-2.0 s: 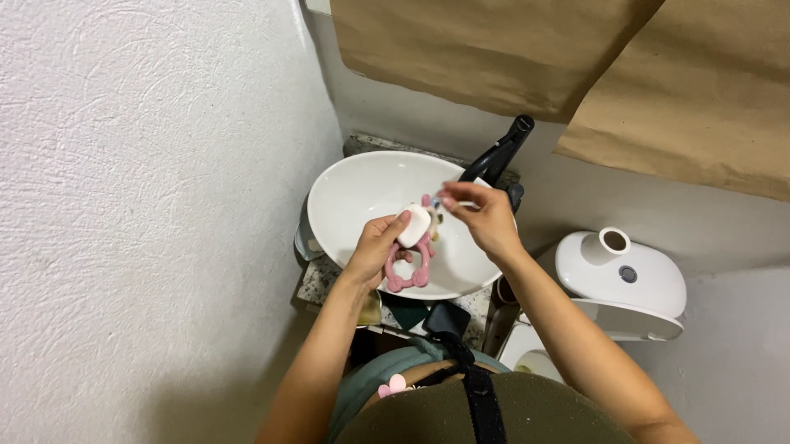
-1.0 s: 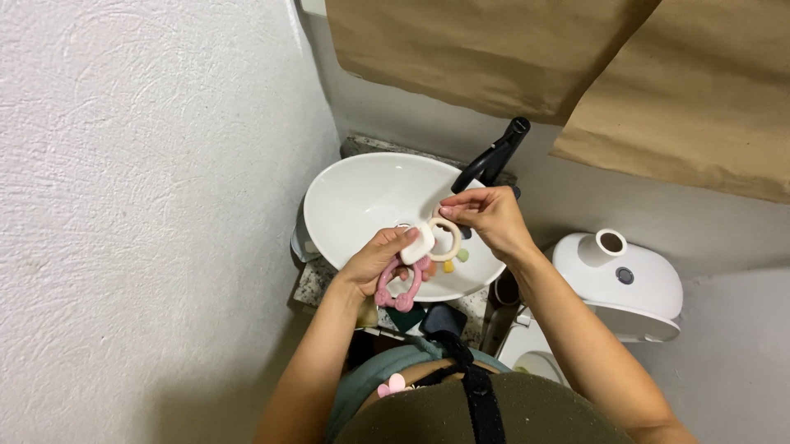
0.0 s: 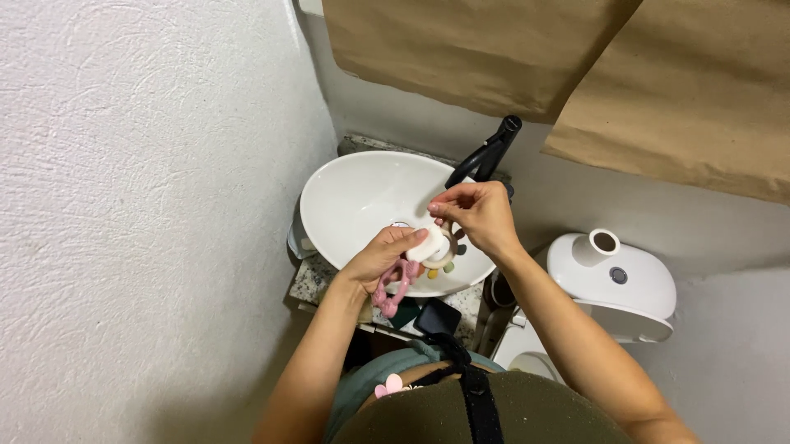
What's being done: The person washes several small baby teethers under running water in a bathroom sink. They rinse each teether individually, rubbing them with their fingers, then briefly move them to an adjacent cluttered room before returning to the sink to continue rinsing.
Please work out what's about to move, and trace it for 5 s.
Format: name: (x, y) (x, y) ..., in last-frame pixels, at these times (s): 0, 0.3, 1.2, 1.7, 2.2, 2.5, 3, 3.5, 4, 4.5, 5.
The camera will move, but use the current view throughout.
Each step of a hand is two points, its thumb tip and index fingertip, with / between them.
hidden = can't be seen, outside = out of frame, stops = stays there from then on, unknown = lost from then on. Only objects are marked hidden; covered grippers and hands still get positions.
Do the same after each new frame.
white soap bar: (426, 243) (424, 230) (448, 228) (465, 250) outside outside outside outside hidden hidden hidden
pink ring teether: (395, 286) (405, 275) (430, 275) (435, 297) outside outside outside outside hidden hidden hidden
cream ring teether with colorful knobs: (442, 250) (439, 243) (473, 220) (480, 272) outside outside outside outside hidden hidden hidden
left hand: (421, 230)/(430, 247) (418, 222)/(429, 239) (447, 221)/(454, 234) (455, 241)/(465, 263) outside outside outside outside unknown
right hand: (433, 204)/(433, 206) (438, 205)/(432, 207) (479, 205)/(471, 210) (502, 280)/(488, 275) outside outside outside outside unknown

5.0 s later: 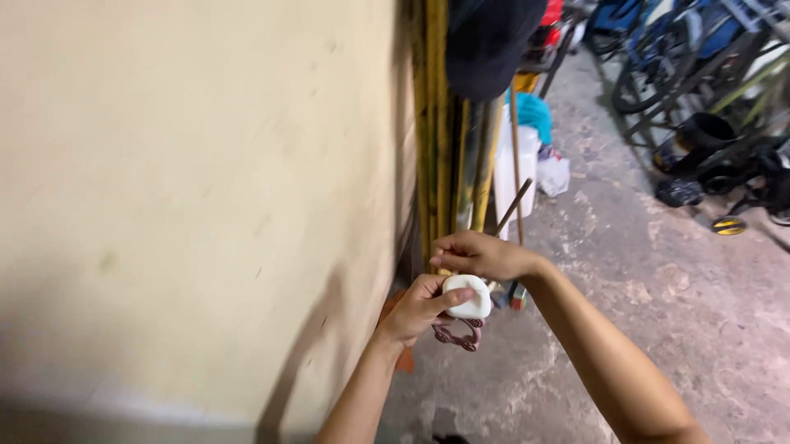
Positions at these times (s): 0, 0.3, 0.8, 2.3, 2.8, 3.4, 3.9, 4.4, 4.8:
white soap bar: (467, 296) (501, 223) (568, 172) outside hidden hidden hidden hidden hidden
pink ring teether: (458, 332) (497, 256) (553, 198) hidden (560, 141) (578, 130) (528, 204) (452, 327) (438, 415)
cream ring teether with colorful knobs: (447, 274) (504, 205) (567, 161) hidden (542, 124) (556, 111) (502, 194) (439, 305) (461, 391)
left hand: (466, 290)/(475, 291) (499, 216)/(509, 222) (566, 167)/(574, 176) (562, 130)/(559, 143) (561, 132)/(555, 135) (559, 116)/(562, 139) (499, 184)/(515, 194) (421, 367)/(416, 352) (472, 443)/outside
right hand: (439, 257)/(446, 265) (520, 209)/(506, 208) (578, 174)/(568, 171) outside outside (576, 23)/(565, 36) (487, 179)/(484, 190) (438, 301)/(431, 314) (437, 409)/(451, 420)

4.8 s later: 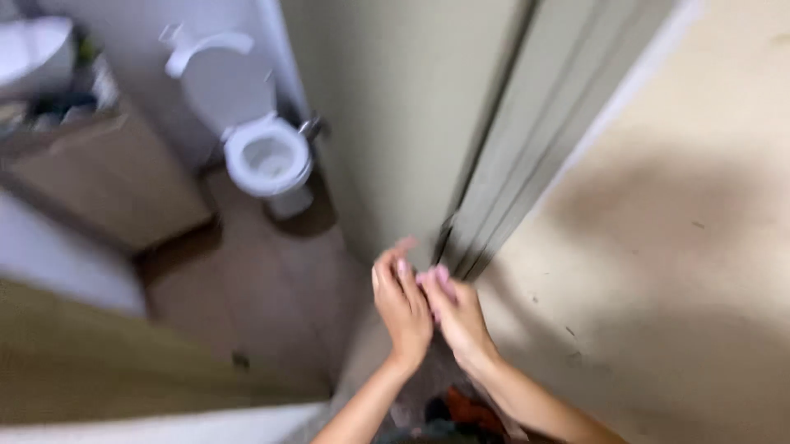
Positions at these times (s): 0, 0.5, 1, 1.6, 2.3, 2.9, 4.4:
pink ring teether: (432, 284) (360, 270) (275, 239) (157, 233) (64, 137) outside outside
cream ring teether with colorful knobs: (436, 308) (353, 286) (251, 233) (123, 218) hidden hidden (13, 37)
left hand: (404, 270)/(405, 263) (358, 275)/(361, 282) (241, 235)/(269, 243) (122, 236)/(139, 237) (16, 146)/(44, 159) outside outside
right hand: (437, 284)/(420, 296) (363, 258)/(360, 264) (238, 215)/(239, 220) (88, 216)/(121, 225) outside/(31, 142) outside (5, 23)/(16, 39)

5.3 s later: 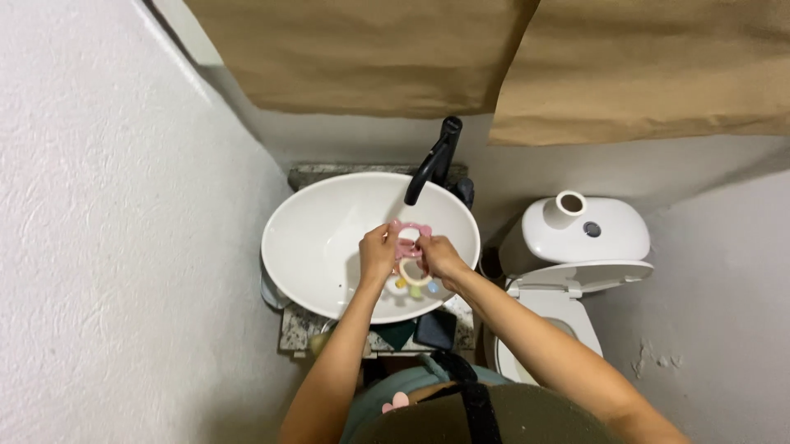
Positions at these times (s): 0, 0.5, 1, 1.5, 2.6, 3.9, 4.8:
pink ring teether: (410, 239) (406, 248) (406, 256) (409, 243) (399, 220) (396, 234) (408, 226)
cream ring teether with colorful knobs: (415, 273) (421, 275) hidden hidden (394, 238) (396, 253) (403, 221)
left hand: (396, 225)/(403, 232) (410, 223)/(398, 242) (403, 231)/(409, 247) (386, 224)/(410, 235) (387, 219)/(387, 234) (388, 207)/(397, 232) (403, 199)/(404, 213)
right hand: (421, 237)/(416, 252) (410, 238)/(419, 260) (391, 267)/(395, 260) (405, 236)/(410, 226) (399, 211)/(400, 215) (402, 239)/(404, 221) (429, 133)/(443, 147)

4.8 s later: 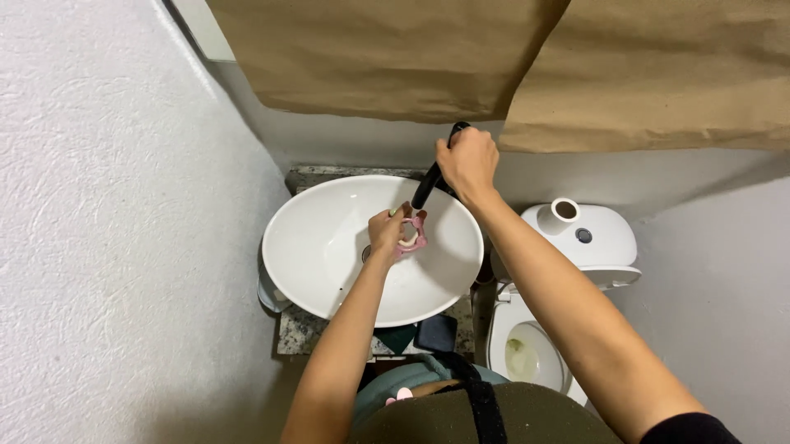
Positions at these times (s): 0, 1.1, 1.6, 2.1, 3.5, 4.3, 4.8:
cream ring teether with colorful knobs: (406, 227) (399, 226) (404, 224) (385, 221) (418, 227) (400, 225) (396, 219)
left hand: (407, 205)/(407, 218) (395, 203)/(399, 213) (392, 197)/(401, 213) (395, 209)/(384, 207) (408, 206)/(420, 212) (403, 208)/(398, 220) (395, 195)/(382, 204)
right hand: (441, 139)/(454, 153) (454, 154)/(475, 164) (418, 213)/(418, 208) (405, 217)/(405, 217) (450, 145)/(459, 165) (415, 213)/(411, 224) (404, 218)/(406, 223)

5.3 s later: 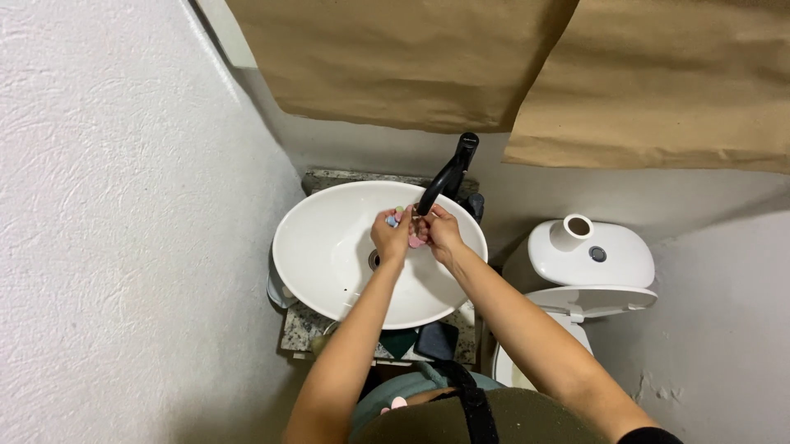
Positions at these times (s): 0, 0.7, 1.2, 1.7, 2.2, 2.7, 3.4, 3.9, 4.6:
left hand: (409, 207)/(399, 213) (410, 206)/(399, 216) (409, 213)/(405, 230) (411, 220)/(400, 225) (409, 197)/(410, 213) (423, 218)/(421, 214) (414, 220)/(413, 225) (426, 217)/(421, 219) (420, 223)/(415, 219)
right hand: (423, 215)/(417, 209) (426, 220)/(421, 231) (438, 226)/(428, 231) (420, 222)/(416, 224) (430, 211)/(426, 220) (444, 215)/(435, 218) (429, 210)/(423, 219) (440, 224)/(430, 231) (452, 221)/(433, 231)

